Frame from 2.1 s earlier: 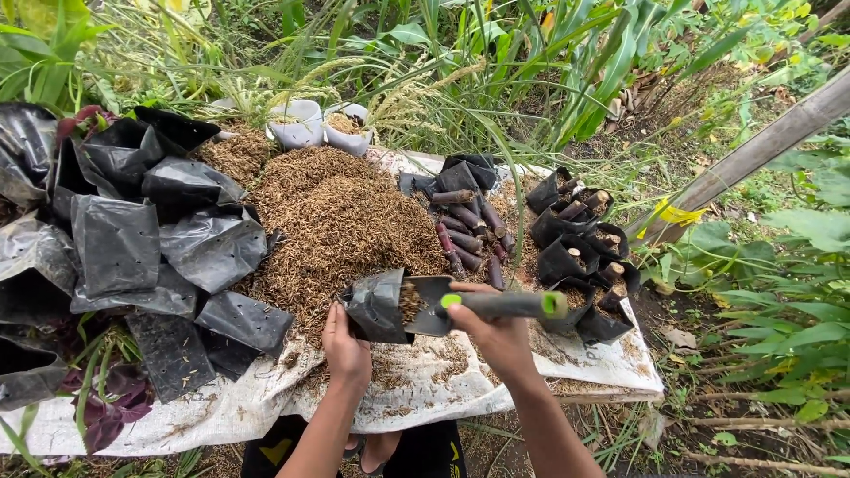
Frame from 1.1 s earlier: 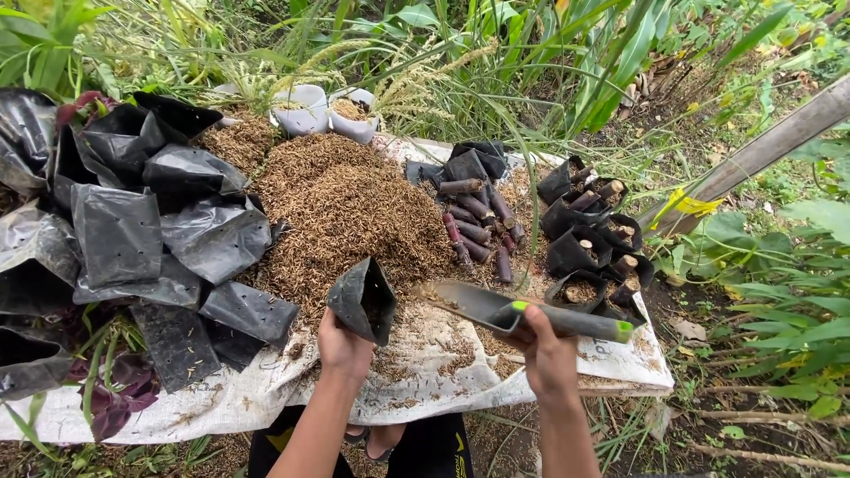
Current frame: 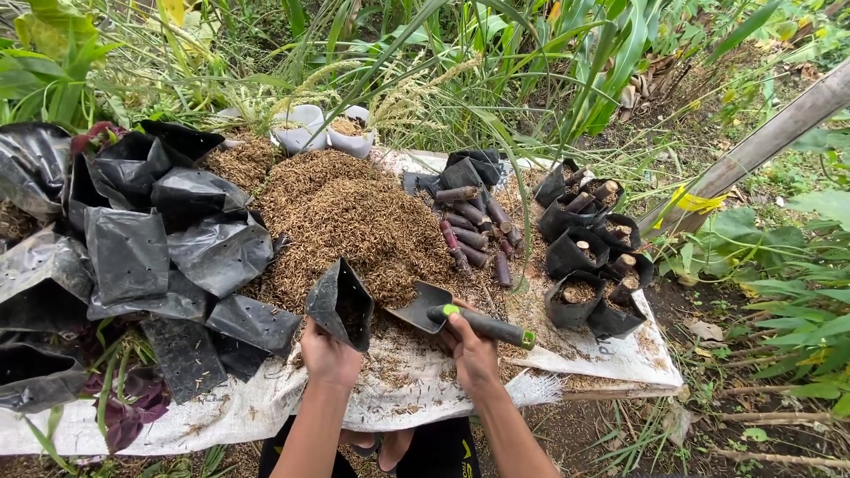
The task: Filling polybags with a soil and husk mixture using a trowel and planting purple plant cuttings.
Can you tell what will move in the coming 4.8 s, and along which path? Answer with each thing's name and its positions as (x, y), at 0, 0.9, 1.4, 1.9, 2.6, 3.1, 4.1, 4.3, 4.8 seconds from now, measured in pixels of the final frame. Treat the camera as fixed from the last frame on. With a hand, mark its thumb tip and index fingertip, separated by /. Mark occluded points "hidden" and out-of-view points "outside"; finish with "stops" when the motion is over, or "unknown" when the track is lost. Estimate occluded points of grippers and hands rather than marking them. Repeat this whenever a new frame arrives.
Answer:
black garden trowel with green accents: (449, 315) (484, 310) (466, 305) (458, 295) (432, 318) (432, 317) (433, 358) (446, 349) (445, 339)
small black polybag: (340, 304) (357, 295) (358, 295) (371, 299) (366, 305) (373, 308) (383, 330) (391, 336) (397, 342)
left hand: (314, 305)/(331, 287) (330, 302)/(344, 284) (331, 303)/(345, 288) (334, 306)/(343, 298) (339, 307)/(352, 296) (334, 299)/(373, 298) (355, 297)/(400, 304) (360, 296)/(404, 309) (373, 291)/(408, 316)
right hand: (447, 313)/(454, 299) (491, 317)/(490, 292) (470, 311)/(471, 287) (449, 307)/(453, 287) (421, 334)/(420, 304) (429, 336)/(425, 304) (428, 378)/(410, 350) (434, 369)/(422, 352) (447, 355)/(435, 345)

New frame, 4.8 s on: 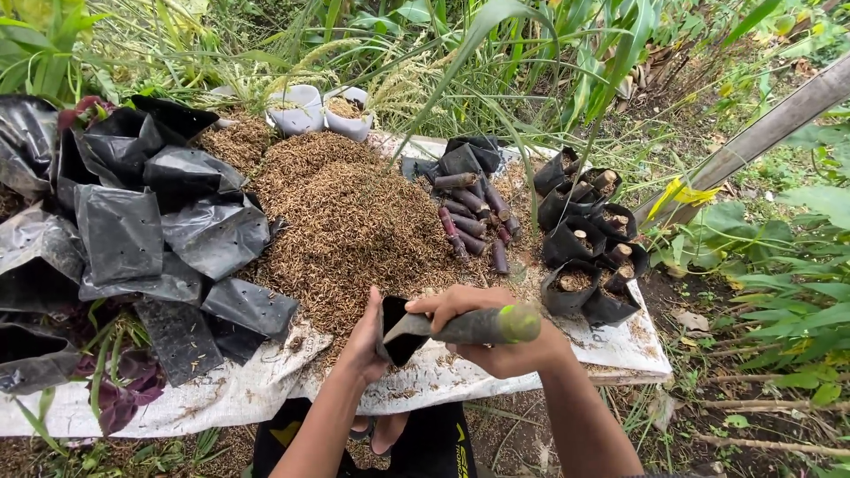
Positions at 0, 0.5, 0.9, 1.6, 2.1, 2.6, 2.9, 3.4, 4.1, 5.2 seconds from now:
black garden trowel with green accents: (449, 328) (457, 335) (436, 321) (447, 325) (453, 334) (445, 331) (447, 331) (449, 336) (443, 345) (439, 337)
left hand: (373, 281)/(408, 307) (383, 285)/(408, 313) (379, 292)/(409, 308) (369, 289)/(399, 309) (358, 294)/(397, 301) (360, 289)/(398, 302) (359, 291)/(396, 302) (362, 295)/(400, 308) stops
right hand: (450, 345)/(439, 335) (460, 351)/(446, 345) (429, 347)/(419, 326) (428, 315)/(440, 323) (427, 326)/(438, 330) (419, 317)/(428, 328) (420, 318)/(430, 329) (425, 336)/(437, 336) (416, 346)/(427, 344) (414, 338)/(424, 335)

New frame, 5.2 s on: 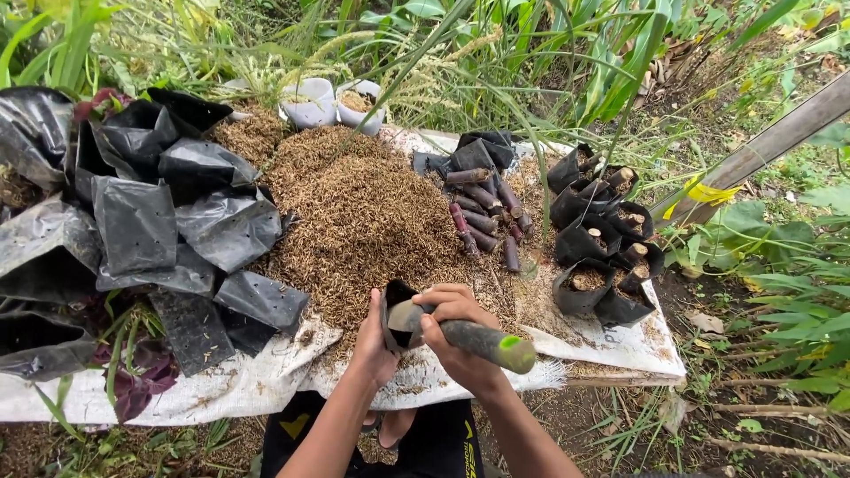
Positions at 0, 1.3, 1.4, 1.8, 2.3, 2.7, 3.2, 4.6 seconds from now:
black garden trowel with green accents: (449, 331) (457, 342) (463, 342) (463, 348) (475, 344) (475, 330) (471, 337) (454, 322)
left hand: (373, 291)/(410, 296) (370, 292)/(407, 299) (372, 291)/(409, 297) (359, 293)/(408, 294) (357, 294)/(411, 290) (357, 297)/(410, 291) (362, 299)/(404, 292) (352, 294)/(395, 289)
right hand: (424, 330)/(434, 329) (429, 338)/(435, 334) (436, 333)/(444, 332) (433, 341)/(440, 339) (451, 337)/(455, 338) (466, 327)/(470, 324) (460, 334)/(466, 326) (426, 311)/(434, 323)

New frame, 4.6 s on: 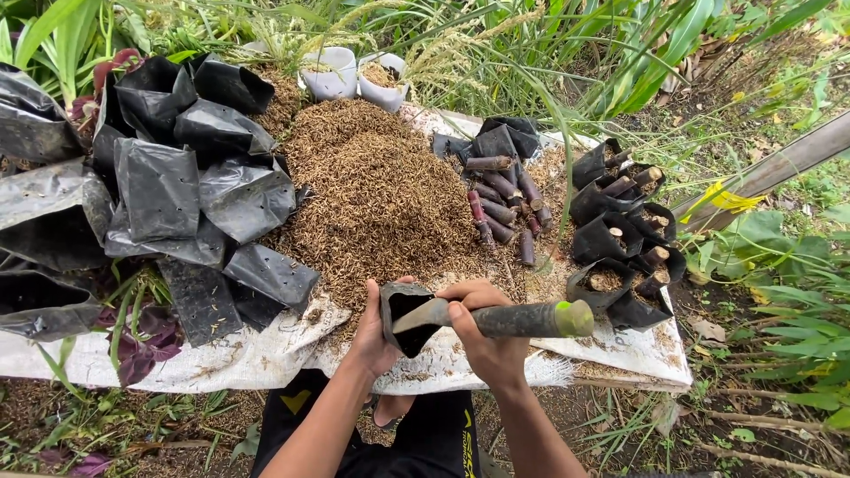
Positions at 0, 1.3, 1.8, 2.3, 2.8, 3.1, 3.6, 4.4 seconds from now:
black garden trowel with green accents: (475, 319) (468, 337) (470, 343) (472, 343) (473, 328) (509, 336) (531, 309) (486, 301)
right hand: (447, 305)/(455, 318) (443, 328)/(453, 330) (446, 333)/(455, 336) (443, 332)/(452, 332) (448, 305)/(452, 316) (500, 317)/(499, 324) (551, 300)/(549, 302) (524, 339)/(544, 311)

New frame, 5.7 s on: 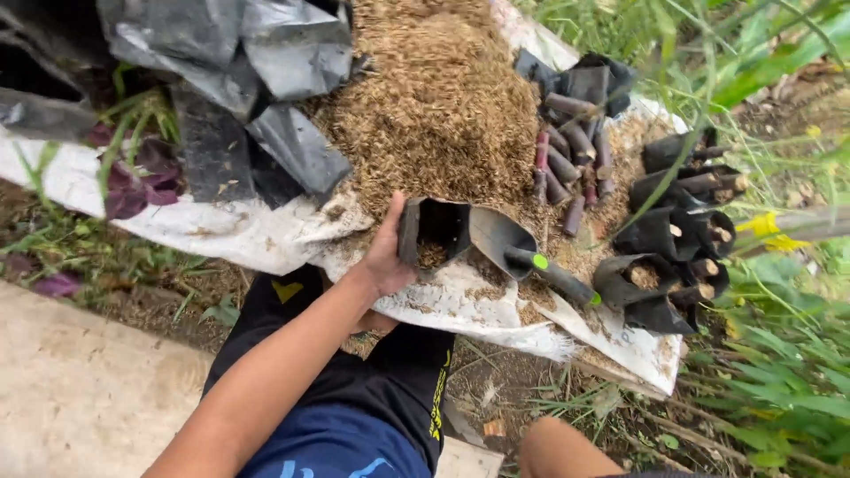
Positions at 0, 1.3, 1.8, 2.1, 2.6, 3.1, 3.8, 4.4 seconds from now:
reddish-purple cane cutting: (541, 163) (537, 166) (552, 175) (550, 184) (474, 236) (419, 233) (460, 240) (456, 226)
left hand: (399, 185)/(440, 210) (396, 193)/(445, 205) (396, 192)/(445, 203) (397, 192)/(447, 204) (395, 193)/(444, 203) (404, 197)/(443, 204) (403, 205)/(441, 207) (406, 209)/(436, 213)

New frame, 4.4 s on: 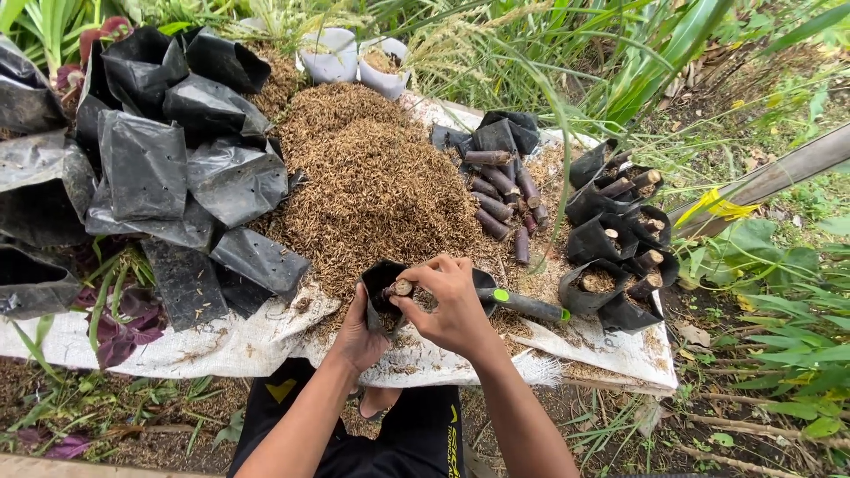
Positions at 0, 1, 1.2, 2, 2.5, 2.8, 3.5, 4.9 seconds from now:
black garden trowel with green accents: (499, 297) (499, 297) (499, 297) (499, 297) (499, 297) (499, 297) (482, 306) (474, 271)
right hand: (400, 297)/(401, 284) (413, 293)/(398, 270) (410, 297)/(396, 269) (502, 323)/(517, 308) (558, 338)/(563, 333) (548, 327)/(544, 324) (515, 318)/(527, 302) (503, 289)/(508, 292)

